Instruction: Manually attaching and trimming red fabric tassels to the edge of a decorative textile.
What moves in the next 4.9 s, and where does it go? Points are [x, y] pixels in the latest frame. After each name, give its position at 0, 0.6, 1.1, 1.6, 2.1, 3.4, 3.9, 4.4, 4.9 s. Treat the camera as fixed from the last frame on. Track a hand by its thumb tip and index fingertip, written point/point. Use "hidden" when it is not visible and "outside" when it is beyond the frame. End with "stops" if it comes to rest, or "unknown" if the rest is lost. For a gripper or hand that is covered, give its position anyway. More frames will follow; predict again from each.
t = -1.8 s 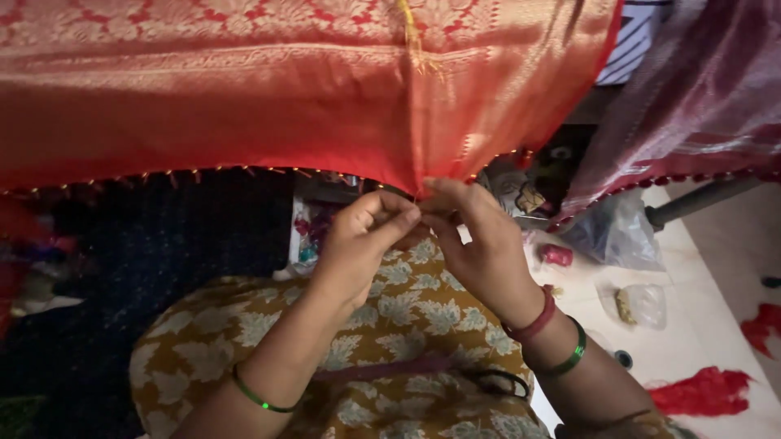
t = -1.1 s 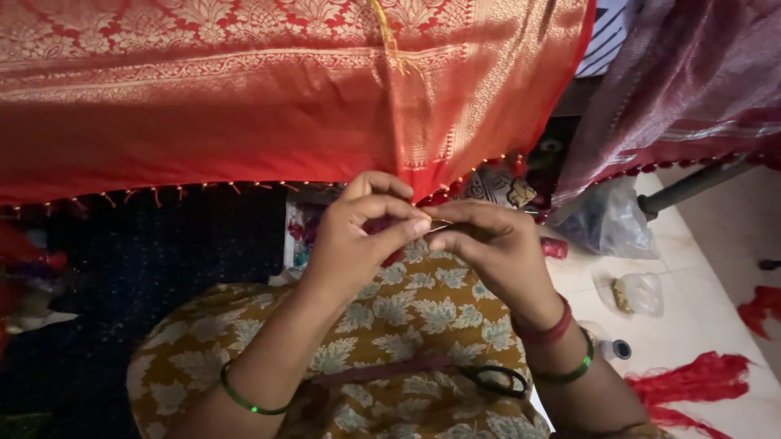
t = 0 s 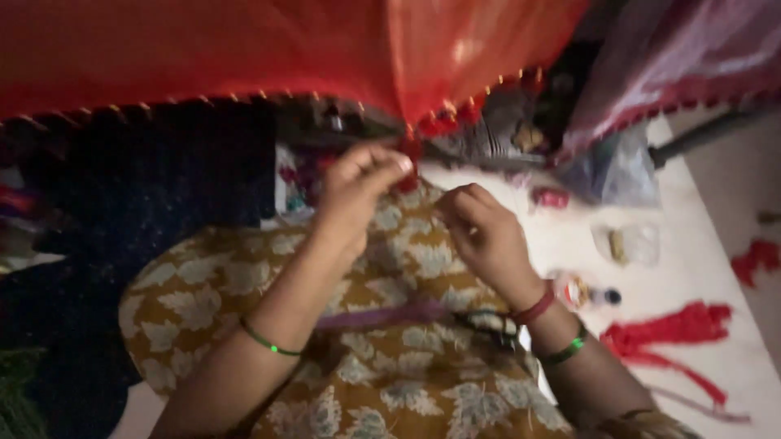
black-handled metal scissors: [469, 320] [497, 346] [500, 226] [523, 220] [533, 172] [464, 231] [388, 279] stops
bright red thread bundle: [409, 168] [386, 171] [388, 172] [386, 143] [394, 152] [355, 216] [336, 271] [325, 208] [398, 218]
left hand: [407, 170]/[406, 169] [402, 109]/[400, 108] [379, 125]/[373, 126] [388, 98]/[386, 85] [414, 109]/[421, 115] [354, 209]/[367, 215] [322, 332]/[335, 334] [269, 254]/[285, 248] [408, 216]/[409, 160]
right hand: [449, 220]/[443, 209] [524, 373]/[515, 351] [526, 288]/[528, 277] [532, 257]/[544, 254] [544, 233]/[552, 199] [528, 268]/[519, 244] [391, 207]/[384, 202] [416, 148]/[409, 139] [397, 208]/[392, 203]

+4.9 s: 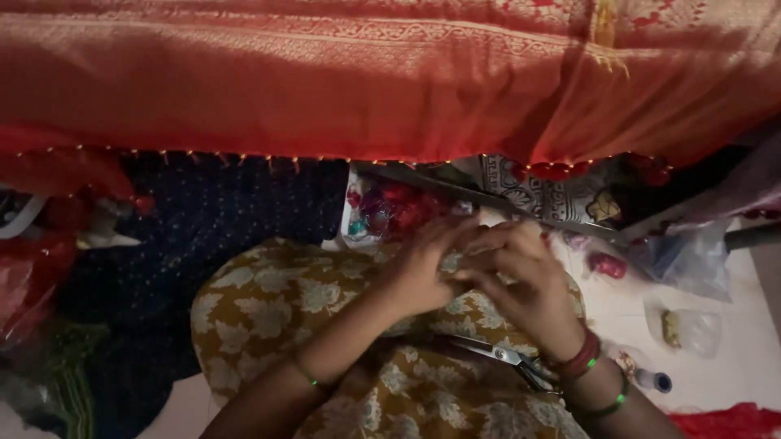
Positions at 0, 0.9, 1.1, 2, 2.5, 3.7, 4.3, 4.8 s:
bright red thread bundle: [464, 274] [570, 305] [530, 294] stops
left hand: [474, 272]/[482, 218] [432, 223]/[427, 207] [425, 212]/[414, 207] [417, 206]/[421, 224] [419, 222]/[411, 220] [418, 214]/[411, 193] [435, 233]/[451, 187] [435, 289]/[460, 225]
right hand: [471, 264]/[469, 260] [502, 299]/[494, 286] [414, 296]/[403, 277] [406, 246]/[411, 240] [352, 310]/[357, 291] [389, 247]/[387, 223] [464, 210]/[463, 176] [482, 212]/[446, 217]

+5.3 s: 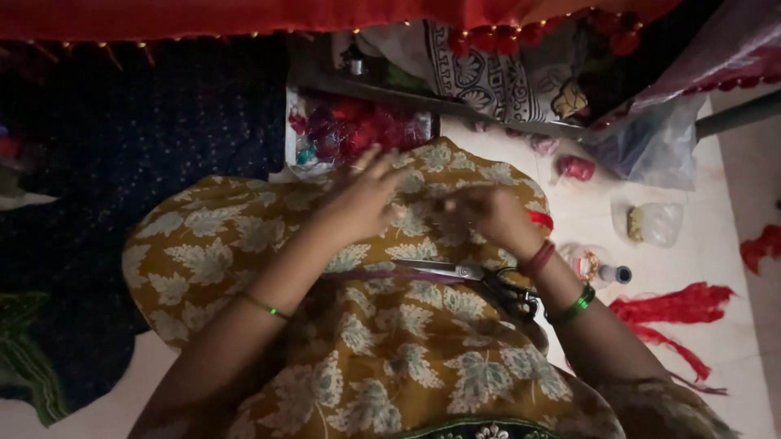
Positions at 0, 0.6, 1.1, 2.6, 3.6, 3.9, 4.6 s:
pink plastic comb: [393, 276] [393, 276] [393, 276] [390, 230] [554, 233] [534, 233] [576, 217]
bright red thread bundle: [537, 218] [527, 231] [485, 146] [278, 170] [496, 244] [480, 241] [481, 248]
left hand: [399, 218]/[412, 168] [452, 224]/[463, 199] [425, 84]/[437, 85] [175, 116]/[179, 107] [412, 253]/[414, 258] [399, 252]/[403, 257] [393, 266]/[394, 271]
right hand: [449, 204]/[445, 200] [459, 226]/[461, 215] [478, 301]/[481, 269] [445, 252]/[430, 231] [563, 277]/[566, 272] [553, 280]/[551, 254] [568, 253]/[581, 251]

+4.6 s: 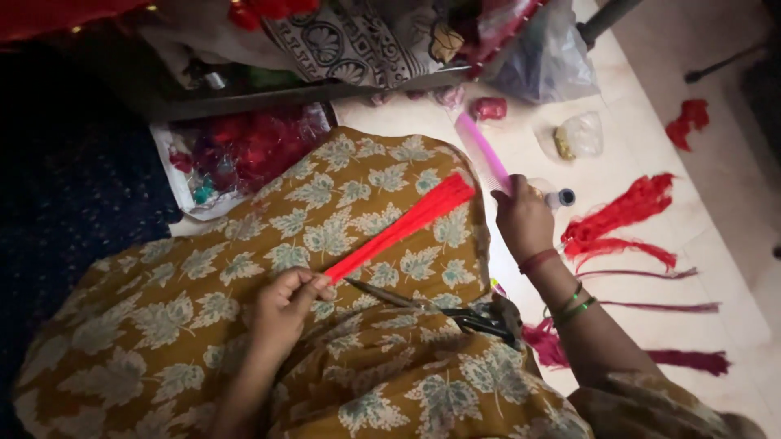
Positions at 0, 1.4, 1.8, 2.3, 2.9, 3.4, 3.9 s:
pink plastic comb: [487, 154] [439, 158] [443, 148] [408, 179] [470, 151] [457, 149] [481, 156]
bright red thread bundle: [403, 227] [378, 227] [374, 227] [367, 232] [370, 222] [363, 236] [364, 234]
left hand: [320, 280]/[324, 284] [296, 283]/[301, 287] [294, 287]/[299, 290] [287, 288]/[292, 290] [286, 288]/[292, 290] [283, 290]/[289, 290] [275, 291]/[281, 294]
right hand: [490, 195]/[501, 187] [484, 186]/[490, 175] [462, 196]/[468, 178] [447, 227]/[447, 206] [475, 199]/[479, 184] [475, 205]/[478, 190] [492, 198]/[494, 189]

